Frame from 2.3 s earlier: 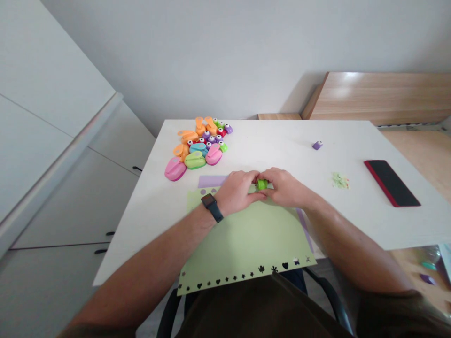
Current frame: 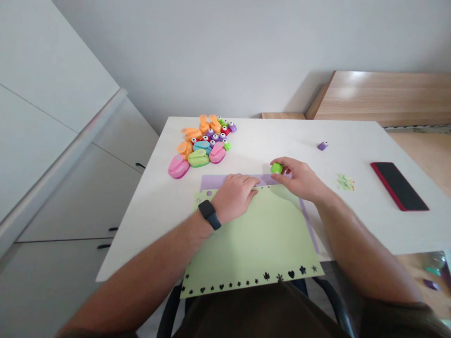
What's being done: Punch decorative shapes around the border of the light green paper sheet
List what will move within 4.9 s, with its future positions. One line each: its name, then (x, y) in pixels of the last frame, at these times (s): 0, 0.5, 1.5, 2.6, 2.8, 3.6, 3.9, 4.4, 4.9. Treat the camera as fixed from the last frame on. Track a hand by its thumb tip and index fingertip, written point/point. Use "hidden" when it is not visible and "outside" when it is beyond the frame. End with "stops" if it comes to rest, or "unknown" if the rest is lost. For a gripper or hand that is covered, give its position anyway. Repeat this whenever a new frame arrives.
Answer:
small green craft punch: (277, 168) (279, 166) (280, 165) (323, 154) (322, 153) (326, 147) (321, 145) (316, 147) (316, 147)
right hand: (275, 175)/(271, 166) (281, 159)/(276, 169) (282, 157)/(278, 170) (323, 149)/(323, 158) (324, 150)/(325, 153) (318, 146)/(324, 145) (312, 145)/(320, 141) (305, 145)/(316, 134) (238, 147)/(242, 137)

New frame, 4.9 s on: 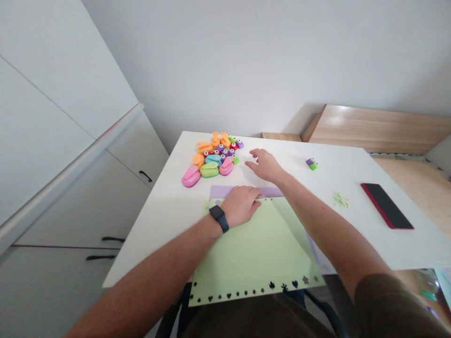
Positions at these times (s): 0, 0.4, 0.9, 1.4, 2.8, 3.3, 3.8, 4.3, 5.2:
small green craft punch: (236, 161) (238, 157) (263, 165) (284, 180) (280, 197) stops
left hand: (260, 203)/(262, 198) (259, 204)/(260, 199) (260, 203)/(261, 198) (261, 202)/(262, 197) (260, 200)/(263, 196) (260, 199)/(263, 195) (260, 199)/(263, 195) (260, 198)/(263, 195) (271, 205)/(268, 193)
right hand: (246, 162)/(249, 154) (234, 160)/(236, 158) (264, 165)/(264, 163) (288, 185)/(282, 175) (279, 205)/(269, 191) (278, 205)/(270, 192) stops

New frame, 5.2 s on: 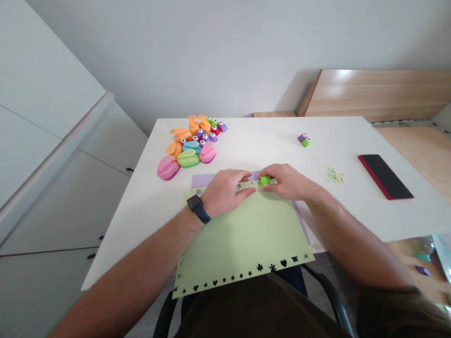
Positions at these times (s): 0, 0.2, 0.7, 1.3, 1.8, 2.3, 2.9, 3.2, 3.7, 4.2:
small green craft punch: (265, 180) (265, 181) (264, 181) (264, 182) (265, 182) (264, 183) (269, 172) (271, 169) (277, 164) (312, 155)
left hand: (255, 190)/(252, 178) (267, 196)/(262, 177) (271, 195)/(265, 179) (270, 194)/(265, 181) (270, 194)/(265, 182) (271, 196)/(265, 180) (256, 187)/(255, 178) stops
right hand: (263, 187)/(258, 179) (264, 188)/(256, 180) (266, 188)/(259, 182) (266, 189)/(260, 183) (266, 190)/(260, 184) (265, 190)/(259, 182) (269, 179)/(264, 173) (270, 170)/(266, 170) (276, 160)/(276, 170) (310, 151)/(315, 166)

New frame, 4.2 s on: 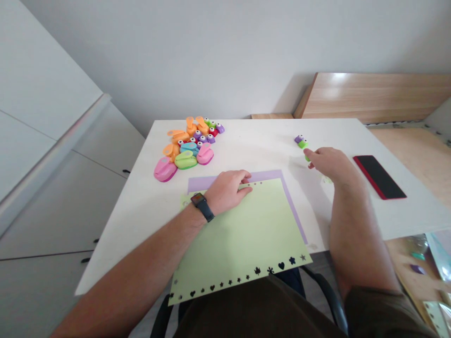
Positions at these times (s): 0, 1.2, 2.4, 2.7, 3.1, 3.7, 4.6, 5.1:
small green craft punch: (308, 156) (317, 149) (299, 149) stops
small purple craft punch: (210, 140) (210, 140) (210, 140) (210, 140) (210, 140) (214, 134) (257, 165) (261, 171)
left hand: (251, 189)/(251, 180) (251, 188)/(251, 180) (249, 188)/(251, 180) (245, 186)/(249, 180) stops
right hand: (306, 152)/(312, 167) (307, 144)/(308, 156) (298, 150)/(305, 146) (289, 151)/(294, 149) (269, 155)/(273, 148) (207, 139)/(212, 137) (257, 168)/(262, 162) (263, 180)/(259, 171)

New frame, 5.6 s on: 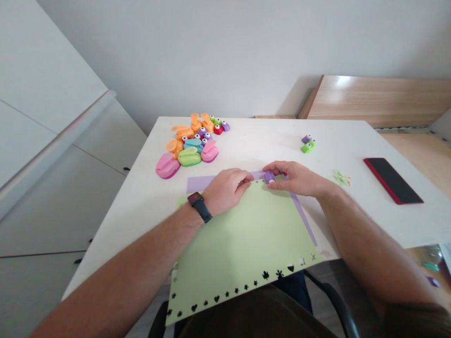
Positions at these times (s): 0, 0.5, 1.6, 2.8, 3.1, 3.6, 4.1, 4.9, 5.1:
left hand: (249, 183)/(253, 183) (249, 183)/(253, 183) (249, 182)/(253, 182) (249, 183)/(253, 182) (248, 183)/(253, 182) (248, 183)/(253, 183) (249, 183)/(253, 182) (278, 193)/(271, 174) (277, 193)/(271, 179)

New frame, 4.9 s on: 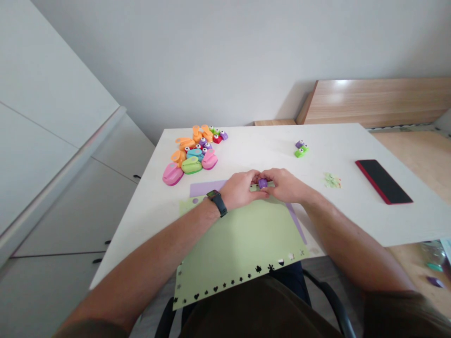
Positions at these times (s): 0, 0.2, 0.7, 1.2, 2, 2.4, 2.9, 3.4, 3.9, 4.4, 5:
left hand: (270, 195)/(264, 179) (269, 196)/(264, 183) (270, 195)/(265, 182) (261, 196)/(258, 180) (262, 196)/(259, 181) (261, 196)/(259, 180) (261, 194)/(259, 180) (262, 192)/(260, 180) (261, 191)/(263, 185) (260, 190)/(261, 189) (260, 190)/(260, 187)

